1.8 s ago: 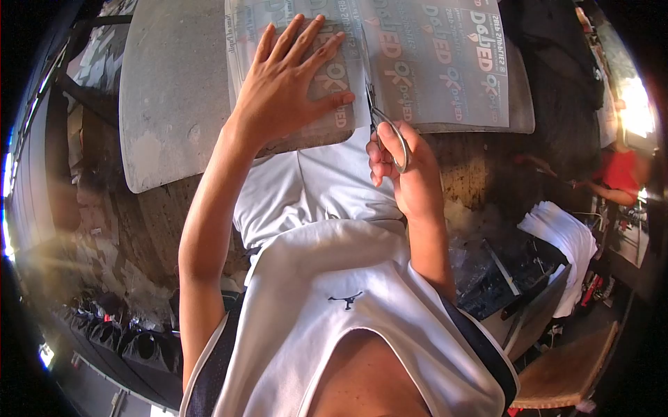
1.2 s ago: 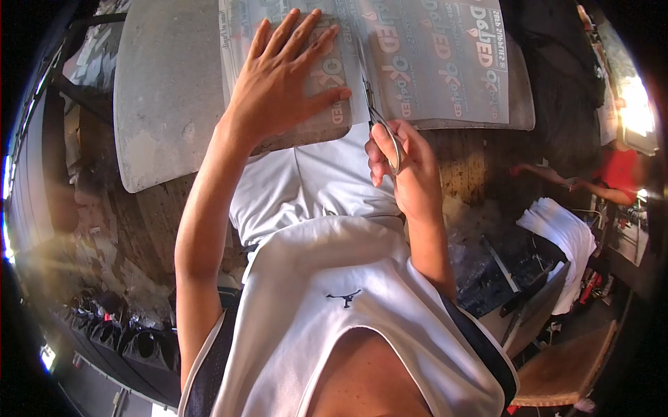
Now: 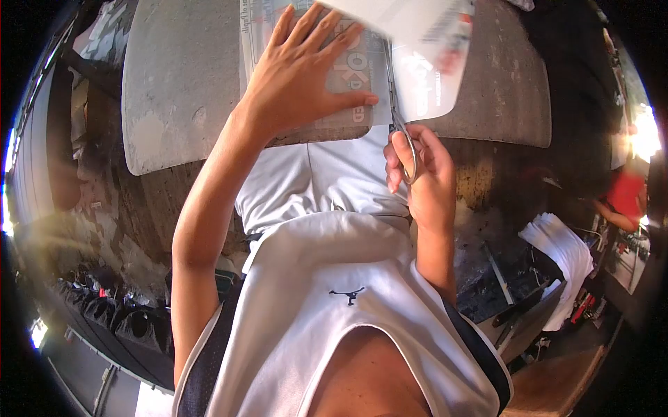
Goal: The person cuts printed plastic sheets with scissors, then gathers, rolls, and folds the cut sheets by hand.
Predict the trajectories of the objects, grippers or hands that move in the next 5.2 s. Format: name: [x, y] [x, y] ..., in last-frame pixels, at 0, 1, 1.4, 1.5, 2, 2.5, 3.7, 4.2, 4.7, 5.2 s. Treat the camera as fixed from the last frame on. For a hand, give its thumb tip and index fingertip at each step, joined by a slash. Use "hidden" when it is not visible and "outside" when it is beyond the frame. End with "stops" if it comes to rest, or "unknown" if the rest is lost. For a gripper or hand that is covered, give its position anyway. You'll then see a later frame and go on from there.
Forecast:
metal scissors: [397, 117] [402, 133] [402, 123] [405, 123] [401, 127] [400, 118] [396, 105] [394, 102] [393, 96] [394, 91]
large printed plastic sheet: [381, 52] [347, 27] outside outside [457, 43] [423, 40] hidden hidden [405, 50] [405, 48]
left hand: [371, 100]/[364, 32] [385, 84]/[377, 36] [380, 85]/[353, 43] [381, 25]/outside [453, 13]/outside [375, 55]/outside unknown
right hand: [397, 135]/[393, 139] [397, 135]/[395, 140] [397, 138]/[394, 145] [401, 138]/[396, 146] [394, 135]/[394, 147] [395, 136]/[392, 142] [406, 132]/[402, 140] [404, 127]/[400, 137] [403, 117]/[398, 126] [400, 110]/[398, 119]

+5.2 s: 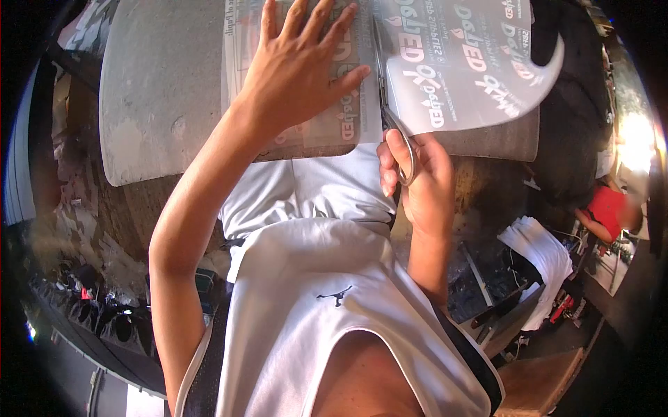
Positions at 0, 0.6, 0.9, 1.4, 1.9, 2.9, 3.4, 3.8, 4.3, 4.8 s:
metal scissors: [386, 108] [408, 145] [405, 134] [405, 138] [398, 111] [387, 100] [384, 92] [383, 90] [380, 78] [379, 61]
large printed plastic sheet: [402, 63] [341, 36] [354, 4] [457, 8] [424, 43] [402, 51] [395, 47] [396, 46] [394, 40] [402, 30]
left hand: [366, 68]/outside [347, 73]/[353, 39] [344, 44]/[357, 5] [463, 50]/[498, 45] [358, 30]/outside [365, 36]/outside [365, 37]/outside [367, 37]/outside [366, 36]/outside [362, 34]/outside
right hand: [392, 131]/[388, 138] [394, 127]/[389, 135] [397, 127]/[392, 136] [396, 123]/[388, 137] [395, 128]/[391, 137] [396, 124]/[389, 132] [394, 111]/[388, 124] [395, 107]/[385, 121] [393, 98]/[384, 111] [391, 84]/[384, 97]

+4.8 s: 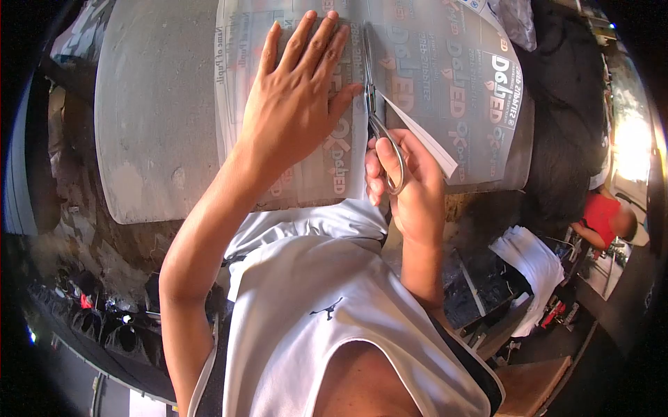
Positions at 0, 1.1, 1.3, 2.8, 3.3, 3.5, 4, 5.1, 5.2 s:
metal scissors: [373, 113] [373, 26] [372, 13] outside outside outside outside [438, 124] [437, 137]
large printed plastic sheet: [397, 78] [409, 35] [411, 31] [425, 11] [425, 2] [426, 0] [443, 1] [454, 54] [454, 54]
left hand: [357, 81]/[345, 30] [356, 83]/[347, 22] [360, 83]/[344, 23] [357, 82]/[344, 20] [357, 81]/[342, 17] [357, 81]/[342, 18] [355, 80]/[341, 16] [306, 15]/[269, 12] [304, 17]/[277, 17]
right hand: [383, 140]/[376, 148] [384, 45]/[377, 61] [385, 28]/[377, 46] outside/[368, 2] outside outside outside [445, 172]/[431, 175] [444, 185]/[429, 188]

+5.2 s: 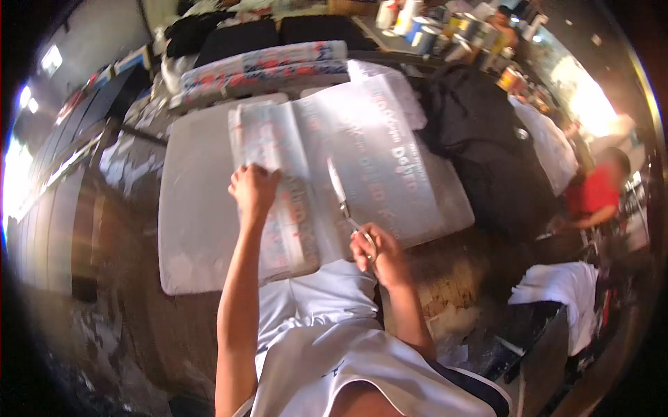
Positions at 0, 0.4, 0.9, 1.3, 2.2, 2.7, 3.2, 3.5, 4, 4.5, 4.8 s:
metal scissors: [345, 210] [360, 229] [461, 163] [421, 147] [408, 143] [391, 147] [377, 144] [379, 145] [411, 168] [355, 308] [350, 310]
large printed plastic sheet: [367, 162] [367, 162] [367, 162] [367, 163] [349, 181] [333, 177] [328, 176] [331, 176] [331, 175] [330, 174] [334, 179]
narrow printed plastic strip: [286, 186] [276, 191] [269, 196] [264, 184] [255, 173] stops
left hand: [276, 174]/[263, 176] [261, 170]/[254, 173] [270, 177]/[260, 161] [283, 183]/[282, 168] [289, 185]/[292, 185] [280, 183]/[273, 181] [280, 188]/[268, 168] [280, 193]/[274, 173] [299, 200]/[294, 177] [308, 207]/[300, 178] [303, 220]/[302, 193]
right hand: [360, 232]/[358, 241] [376, 249]/[372, 254] [436, 177]/[450, 182] [411, 157]/[424, 158] [398, 161]/[407, 158] [382, 167]/[395, 164] [374, 163]/[385, 158] [374, 163]/[385, 158] [405, 193]/[408, 199] [367, 328]/[368, 324] [355, 334]/[359, 332]

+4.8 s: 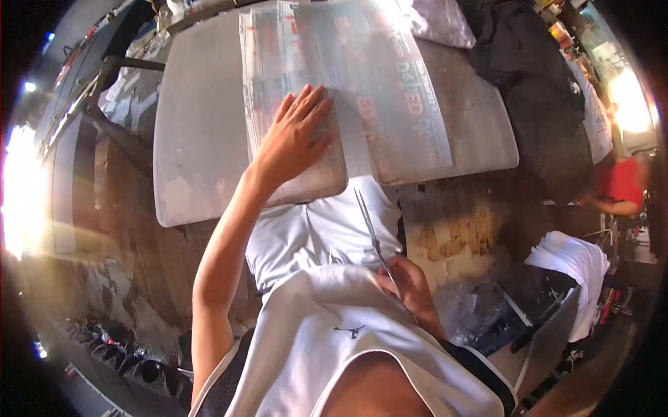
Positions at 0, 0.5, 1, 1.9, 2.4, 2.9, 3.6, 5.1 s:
metal scissors: [377, 246] [363, 223] [366, 205] [361, 205] [363, 209] [369, 224] [361, 205] [360, 196]
large printed plastic sheet: [367, 85] [372, 106] [371, 108] [367, 112] [338, 81] [350, 90] [364, 100] [331, 104]
left hand: [328, 131]/[328, 97] [335, 150]/[332, 96] unknown
right hand: [380, 277]/[384, 274] [363, 260]/[369, 257] [363, 241]/[370, 240] [361, 238]/[367, 241] [368, 242]/[372, 245] [377, 243]/[379, 247] [366, 244]/[366, 242] [366, 226]/[364, 231]

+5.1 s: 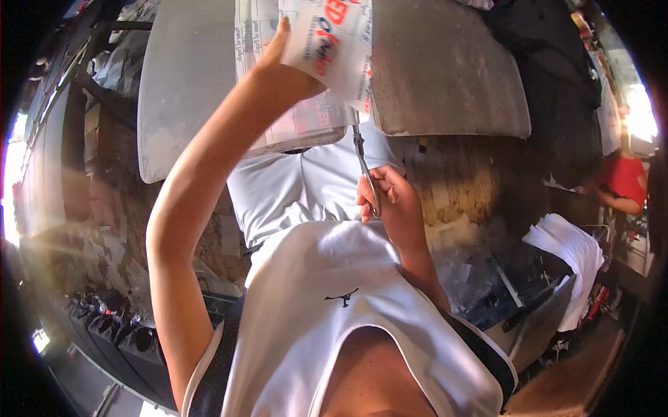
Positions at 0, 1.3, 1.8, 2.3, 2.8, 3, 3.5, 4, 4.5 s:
metal scissors: [360, 146] [362, 140] [363, 144] [359, 137] [357, 131] [357, 127] [366, 132] [368, 142] [369, 151]
large printed plastic sheet: [332, 47] [391, 38] [378, 38] [371, 47] [368, 51] [368, 50] [388, 27] [303, 36] [340, 23]
left hand: [344, 77]/[357, 47] [332, 59]/[324, 23] [335, 67]/[340, 33] [339, 70]/[342, 32] [339, 69]/[341, 33] [336, 70]/[339, 34] [333, 70]/[343, 30] [267, 66]/[277, 65] [327, 74]/[330, 38]
right hand: [365, 179]/[362, 185] [369, 179]/[361, 185] [375, 177]/[366, 184] [368, 176]/[366, 181] [363, 162]/[361, 170] stops

